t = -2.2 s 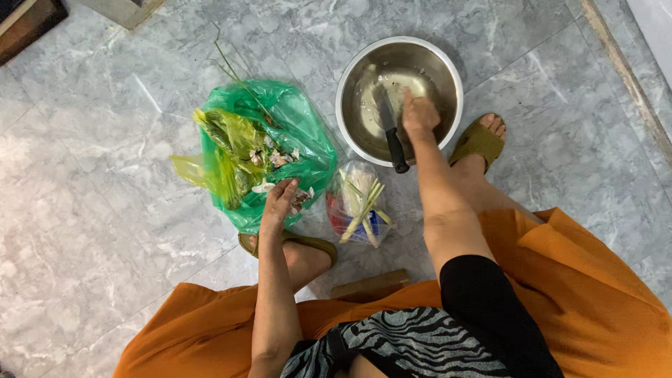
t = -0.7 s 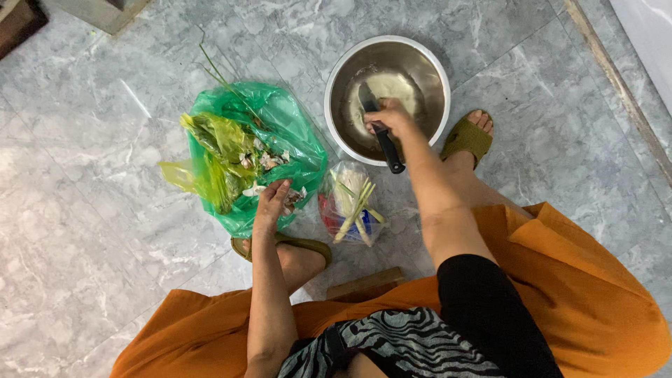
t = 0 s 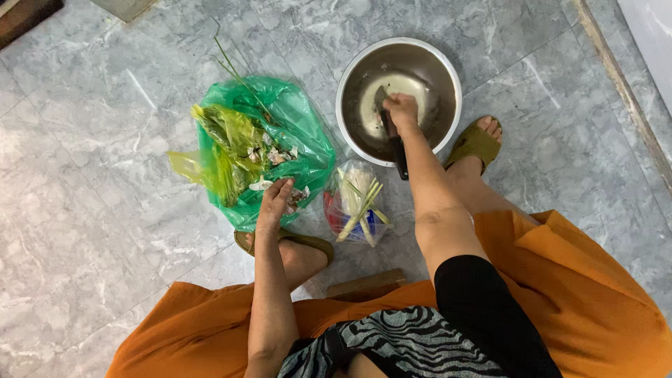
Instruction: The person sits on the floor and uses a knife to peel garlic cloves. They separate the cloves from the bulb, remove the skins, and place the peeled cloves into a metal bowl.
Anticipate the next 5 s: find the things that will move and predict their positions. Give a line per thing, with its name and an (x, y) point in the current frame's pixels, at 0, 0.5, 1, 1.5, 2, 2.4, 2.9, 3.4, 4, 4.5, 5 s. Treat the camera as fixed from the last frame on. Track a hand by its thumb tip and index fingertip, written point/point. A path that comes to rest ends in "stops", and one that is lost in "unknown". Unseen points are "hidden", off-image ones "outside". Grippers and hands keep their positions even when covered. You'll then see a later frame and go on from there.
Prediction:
black-handled kitchen knife: (392, 131) (394, 132) (377, 121) stops
garlic bulb: (296, 197) (300, 199) (298, 199) (277, 179) (268, 154) (270, 163) (277, 155) (281, 155) (248, 165) (253, 158) (256, 160)
left hand: (291, 182)/(293, 181) (294, 183)/(297, 183) (292, 183)/(294, 183) (254, 168)/(274, 163) (268, 168)/(259, 134) (257, 173)/(261, 142) (285, 170)/(269, 143) (285, 165)/(270, 144) (237, 174)/(232, 145) (250, 173)/(236, 148) (247, 163)/(249, 151)
right hand: (383, 101)/(385, 98) (389, 92)/(400, 103) (412, 90)/(412, 86) (426, 109)/(429, 106) (436, 78)/(432, 77) (406, 66)/(402, 56) (299, 148)/(292, 128) (288, 148)/(288, 141) (295, 125)/(295, 135) (268, 173)/(275, 170) (264, 173)/(264, 152)

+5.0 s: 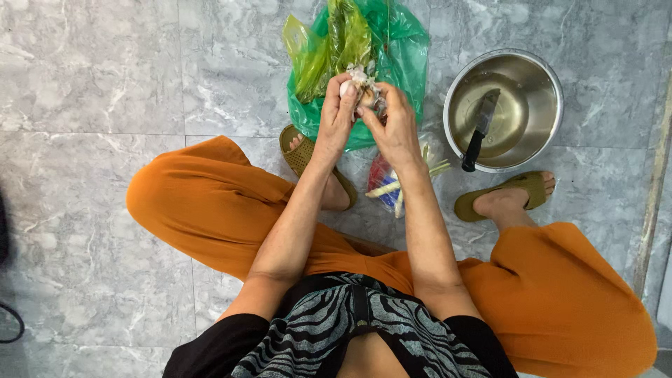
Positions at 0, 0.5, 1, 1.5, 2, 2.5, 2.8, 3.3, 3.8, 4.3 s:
garlic bulb: (362, 91) (357, 94) (360, 101) (356, 91) (356, 88) (359, 92) (354, 93) (362, 103) (325, 89) hidden
garlic cloves with papery skin: hidden hidden (397, 81) (397, 102) (391, 111) (386, 108) (392, 108) (402, 109) (411, 110) (405, 110)
left hand: (352, 88)/(357, 77) (351, 86)/(348, 91) (345, 84)/(357, 91) (363, 109)/(358, 71) (360, 99)/(356, 72) (369, 103)/(359, 73) (361, 93)/(350, 82) (361, 96)/(362, 96) (317, 85)/(320, 85) (276, 108)/(265, 112)
right hand: (364, 108)/(376, 89) (360, 107)/(366, 96) (406, 74)/(392, 79) (401, 82)/(395, 86) (389, 94)/(386, 87) (369, 103)/(377, 76) (363, 104)/(373, 82) (386, 97)/(379, 102) (430, 94)/(404, 100) (416, 104)/(413, 92)

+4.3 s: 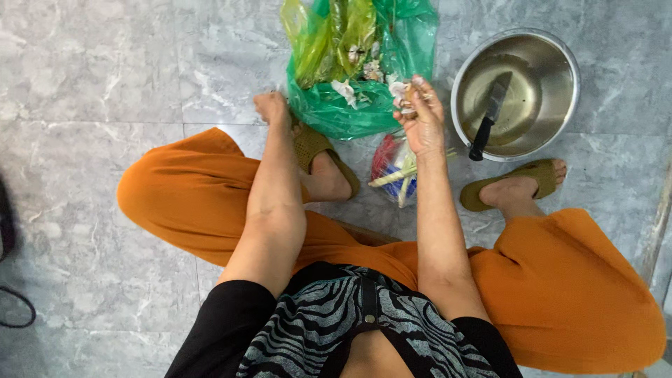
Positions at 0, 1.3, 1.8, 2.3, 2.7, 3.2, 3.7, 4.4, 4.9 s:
garlic cloves with papery skin: (405, 97) (377, 81) (378, 78) (386, 76) (376, 84) (404, 79) (373, 81) hidden hidden
left hand: (272, 92)/(261, 96) (371, 78)/(374, 70) (350, 63)/(351, 66) (363, 71)/(367, 74) (375, 88)/(366, 86) (339, 80)/(346, 89) (335, 105)/(335, 105) (357, 104)/(352, 94) (337, 106)/(338, 112)
right hand: (417, 91)/(415, 78) (385, 70)/(386, 78) (384, 69)/(382, 66) (388, 78)/(387, 55) (381, 84)/(373, 74) (404, 77)/(400, 75) (373, 83)/(371, 83) (368, 91)/(373, 88) (359, 84)/(363, 73)

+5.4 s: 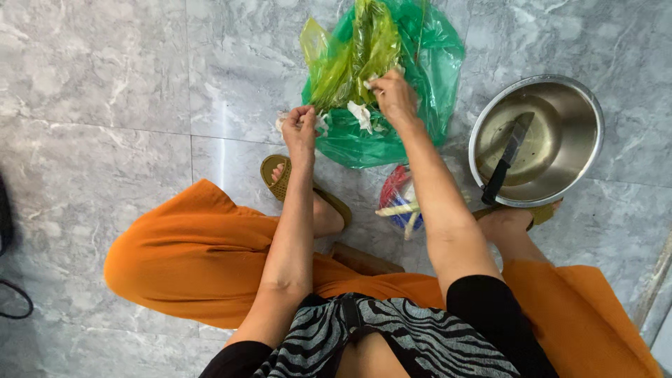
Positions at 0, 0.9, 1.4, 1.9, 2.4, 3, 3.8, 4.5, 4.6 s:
garlic bulb: (281, 124) (281, 124) (281, 124) (281, 139) (316, 158) (345, 165) (357, 142) stops
left hand: (309, 111)/(310, 111) (278, 115)/(278, 111) (276, 122)/(263, 115) (294, 120)/(284, 107) (328, 100)/(334, 86) (359, 104)/(364, 88) (344, 104)/(365, 91) (357, 112)/(366, 92) (357, 115)/(361, 91)
right hand: (381, 88)/(379, 82) (390, 86)/(397, 83) (455, 66)/(443, 67) (386, 114)/(390, 92) (351, 126)/(356, 96) (365, 116)/(367, 105) (404, 91)/(393, 92) (395, 92)/(392, 86) (407, 88)/(405, 81)

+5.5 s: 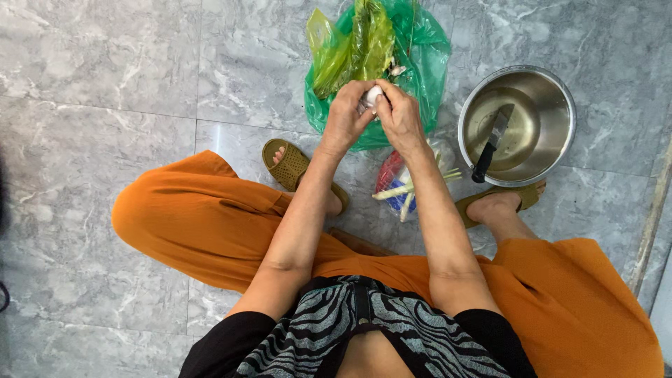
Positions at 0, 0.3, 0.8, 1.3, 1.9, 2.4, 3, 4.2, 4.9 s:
garlic bulb: (371, 98) (379, 99) (336, 75) (274, 114) (278, 128) stops
small cluster of garlic cloves: hidden hidden (407, 82) (405, 85) (387, 99) hidden hidden hidden hidden
left hand: (377, 107)/(371, 82) (383, 111)/(381, 84) (338, 84)/(331, 67) (285, 112)/(272, 117) (379, 97)/(383, 85) (362, 86)/(364, 88) (342, 96)/(342, 98) (357, 129)/(354, 124) (381, 126)/(380, 119)
right hand: (378, 95)/(376, 79) (388, 94)/(381, 83) (417, 75)/(409, 69) (413, 79)/(403, 80) (387, 98)/(380, 95) (409, 87)/(405, 84) (394, 102)/(393, 96) (376, 129)/(376, 128) (385, 120)/(383, 121)

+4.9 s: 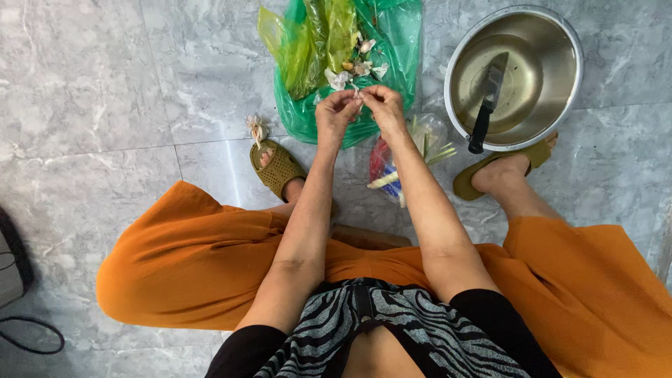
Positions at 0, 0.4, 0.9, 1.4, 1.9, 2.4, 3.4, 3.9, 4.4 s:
black-handled kitchen knife: (488, 102) (488, 102) (488, 102) (488, 102) (488, 102) (484, 97) (489, 88) (489, 107) (513, 106)
left hand: (359, 101)/(356, 93) (341, 92)/(337, 82) (373, 100)/(363, 68) (366, 81)/(365, 75) (339, 52)/(338, 52) (316, 50)/(322, 38) (323, 56)/(326, 50) (327, 52)/(333, 41) (322, 61)/(327, 62)
right hand: (363, 93)/(361, 94) (362, 81)/(365, 82) (416, 49)/(393, 64) (429, 43)/(399, 63) (461, 52)/(457, 53) (478, 94)/(480, 90) (493, 77)/(489, 68) (493, 85)/(487, 86) (518, 80)/(513, 75)

